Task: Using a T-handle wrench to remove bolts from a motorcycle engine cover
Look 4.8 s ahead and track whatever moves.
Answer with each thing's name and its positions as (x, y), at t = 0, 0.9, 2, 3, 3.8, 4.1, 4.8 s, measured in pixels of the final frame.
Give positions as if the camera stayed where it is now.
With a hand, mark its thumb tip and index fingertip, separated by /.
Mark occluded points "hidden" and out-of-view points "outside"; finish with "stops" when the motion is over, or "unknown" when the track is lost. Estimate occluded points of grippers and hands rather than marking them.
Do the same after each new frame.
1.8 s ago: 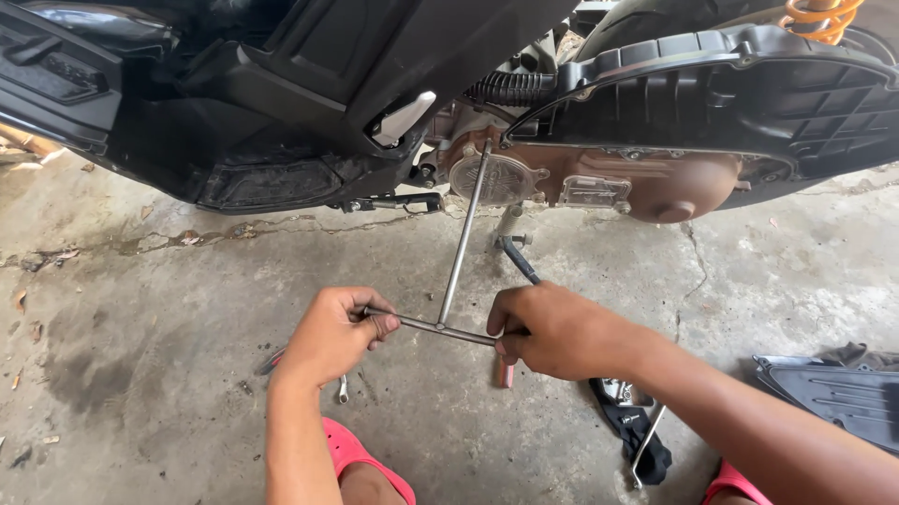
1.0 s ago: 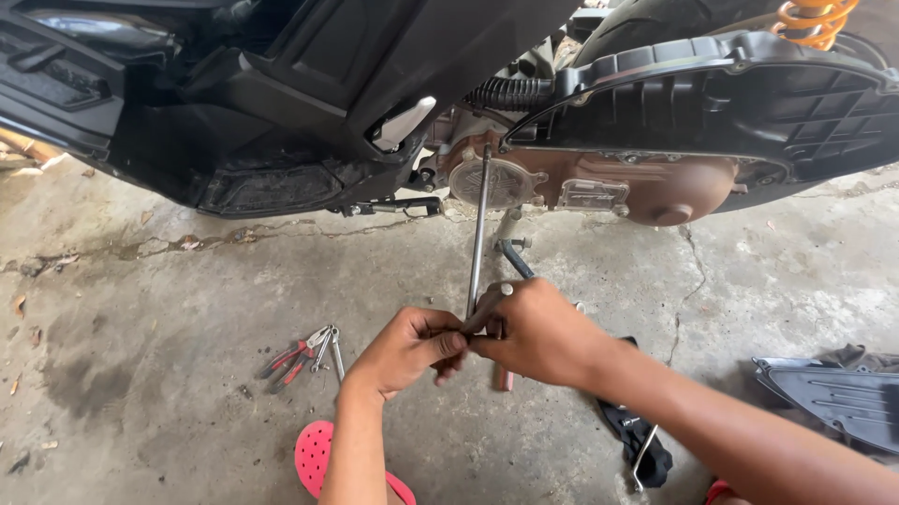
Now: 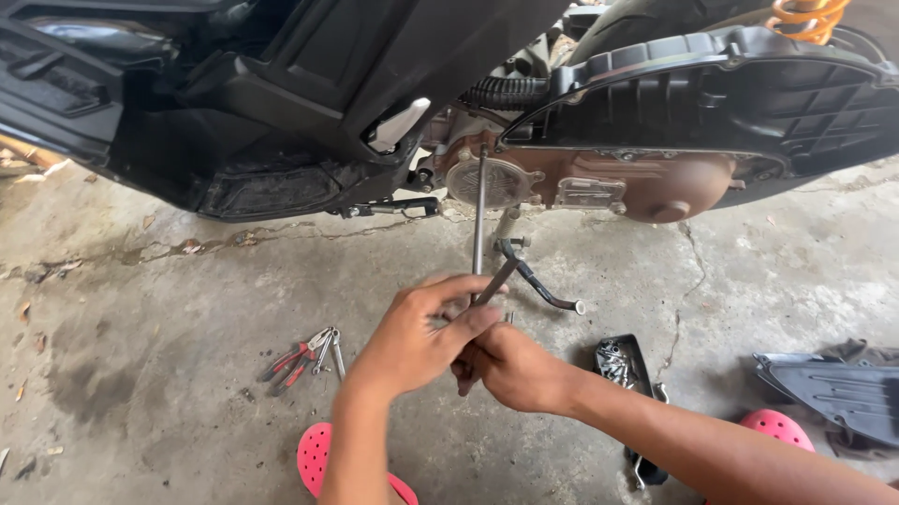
steel T-handle wrench: (478, 244) (468, 247) (468, 239) (463, 247) (469, 232) (468, 242) (421, 274)
left hand: (501, 315)/(497, 286) (433, 331)/(441, 334) (463, 323)/(468, 326) (445, 344)/(440, 330) (480, 309)/(509, 299) (482, 318)/(498, 323) (427, 304)/(432, 271)
right hand: (468, 356)/(457, 378) (484, 294)/(501, 337) (506, 318)/(498, 330) (467, 327)/(475, 320) (470, 341)/(471, 365) (511, 284)/(476, 261) (501, 339)/(497, 355)

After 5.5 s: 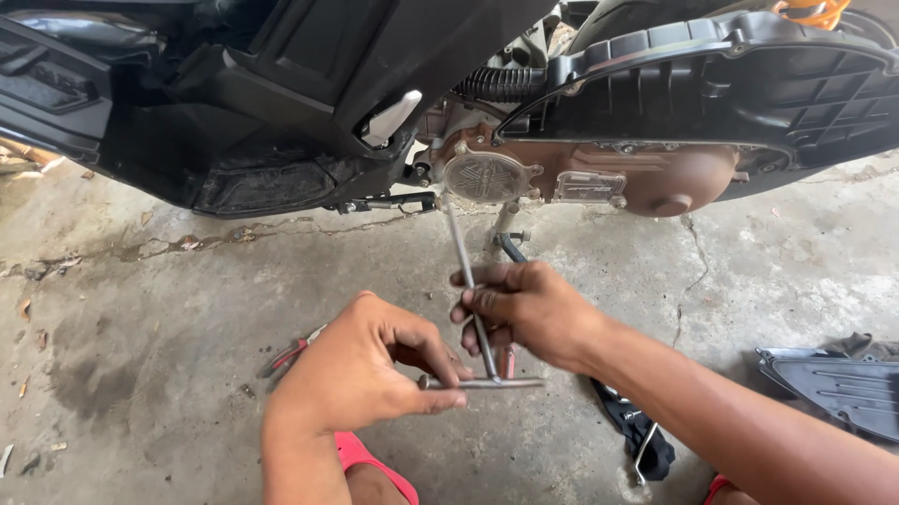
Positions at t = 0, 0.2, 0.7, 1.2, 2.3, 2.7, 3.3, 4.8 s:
steel T-handle wrench: (471, 288) (479, 253) (471, 244) (470, 246) (470, 246) (468, 244) (454, 236) (458, 237)
left hand: (452, 406)/(454, 385) (437, 367)/(432, 353) (427, 337)/(418, 321) (422, 342)/(413, 329) (422, 345)/(417, 330) (422, 338)/(410, 314) (425, 322)/(405, 298) (458, 372)/(457, 317)
right hand: (476, 293)/(453, 286) (478, 267)/(464, 257) (467, 257)/(461, 248) (466, 260)/(463, 251) (466, 261)/(463, 251) (464, 254)/(464, 245) (417, 355)/(433, 327) (464, 310)/(469, 335)

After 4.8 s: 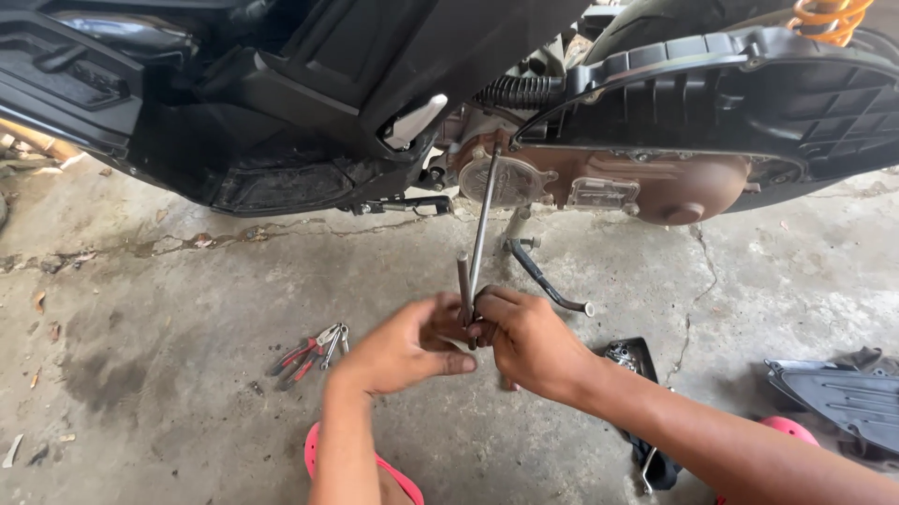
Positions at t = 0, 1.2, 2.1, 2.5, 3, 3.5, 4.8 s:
steel T-handle wrench: (480, 241) (486, 253) (473, 247) (471, 254) (457, 247) (477, 231) (484, 244)
left hand: (477, 373)/(476, 320) (490, 325)/(459, 288) (459, 359)/(466, 343) (478, 312)/(447, 297) (488, 326)/(493, 306) (497, 320)/(492, 320) (480, 353)/(488, 348)
right hand: (484, 312)/(489, 338) (472, 362)/(494, 381) (492, 356)/(458, 320) (496, 352)/(507, 356) (499, 349)/(513, 349) (433, 310)/(450, 297) (469, 344)/(480, 337)

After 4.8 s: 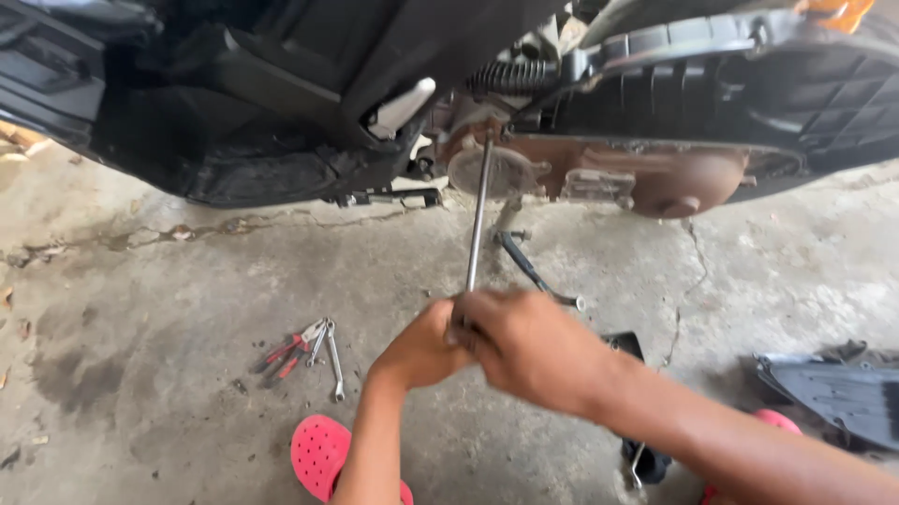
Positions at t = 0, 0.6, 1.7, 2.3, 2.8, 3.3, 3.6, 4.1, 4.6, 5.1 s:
steel T-handle wrench: (476, 238) (623, 310) (581, 368) (546, 374) stops
small silver bolt: hidden hidden hidden hidden hidden hidden (525, 355) (528, 309) (428, 179) (423, 171)
left hand: (474, 348)/(483, 342) (549, 356)/(568, 355) (548, 401)/(561, 413) (595, 427)/(596, 434) (586, 403)/(597, 411) (510, 352)/(523, 355) (517, 343)/(528, 343) (535, 318)/(550, 315) (426, 185)/(431, 197) (420, 179)/(422, 177)
right hand: (461, 342)/(473, 335) (534, 343)/(539, 336) (653, 371)/(659, 385) (636, 390)/(642, 399) (623, 381)/(625, 385) (500, 367)/(515, 371) (531, 363)/(525, 375) (541, 338)/(537, 332) (539, 334)/(537, 321) (541, 329)/(540, 320)

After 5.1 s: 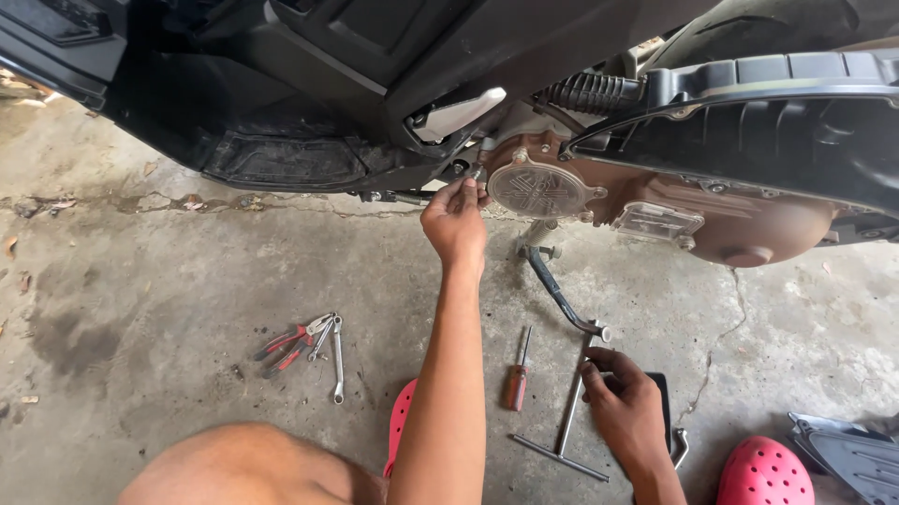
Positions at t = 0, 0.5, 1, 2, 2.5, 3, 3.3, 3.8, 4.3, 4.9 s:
small silver bolt: (476, 174) (483, 165) (483, 156) (482, 159) (478, 157) (480, 156) (479, 157) hidden hidden hidden
left hand: (471, 183)/(473, 180) (482, 179)/(482, 171) (479, 170)/(488, 170) (481, 165)/(481, 176) (481, 167)/(479, 173) (482, 168)/(483, 173) (484, 169)/(477, 172) (477, 150)/(492, 161) (478, 162)/(483, 162) (482, 157)/(483, 156)
right hand: (587, 371)/(585, 358) (583, 373)/(582, 362) (583, 381)/(579, 368) (588, 385)/(582, 376) (588, 389)/(579, 380) (588, 391)/(579, 383) (586, 390)/(578, 379) (577, 392)/(571, 382) (573, 393)/(567, 385) (537, 228)/(528, 225)

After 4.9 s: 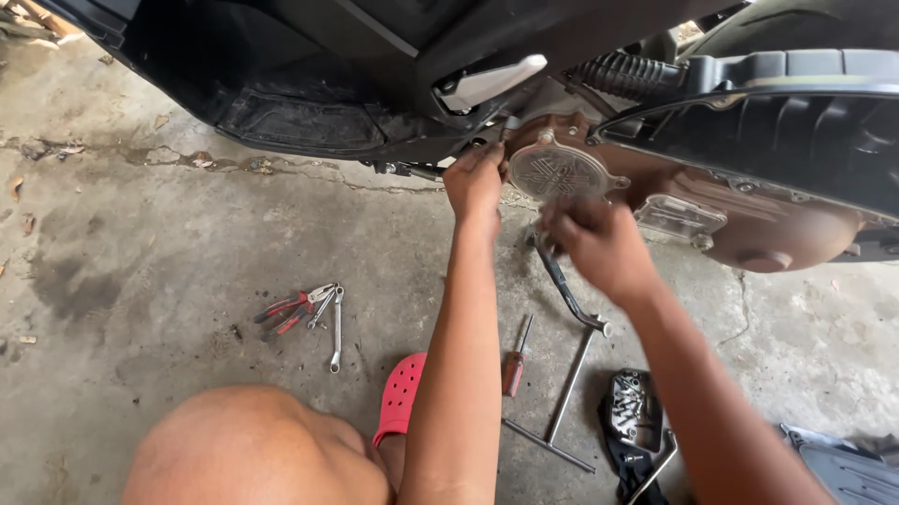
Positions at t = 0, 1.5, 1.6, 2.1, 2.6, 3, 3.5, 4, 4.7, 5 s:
left hand: (499, 146)/(500, 145) (481, 148)/(492, 150) (480, 146)/(492, 147) (479, 147)/(492, 144) (483, 153)/(486, 164) (479, 161)/(485, 164) (473, 161)/(480, 168) (472, 158)/(477, 170) (474, 160)/(485, 163) (471, 157)/(473, 172)
right hand: (551, 220)/(541, 217) (518, 147)/(500, 160) (510, 152)/(499, 168) (509, 144)/(493, 153) (516, 144)/(496, 140) (511, 147)/(498, 151) (512, 154)/(500, 150) (514, 162)/(498, 168) (508, 154)/(499, 158) (504, 152)/(491, 157)

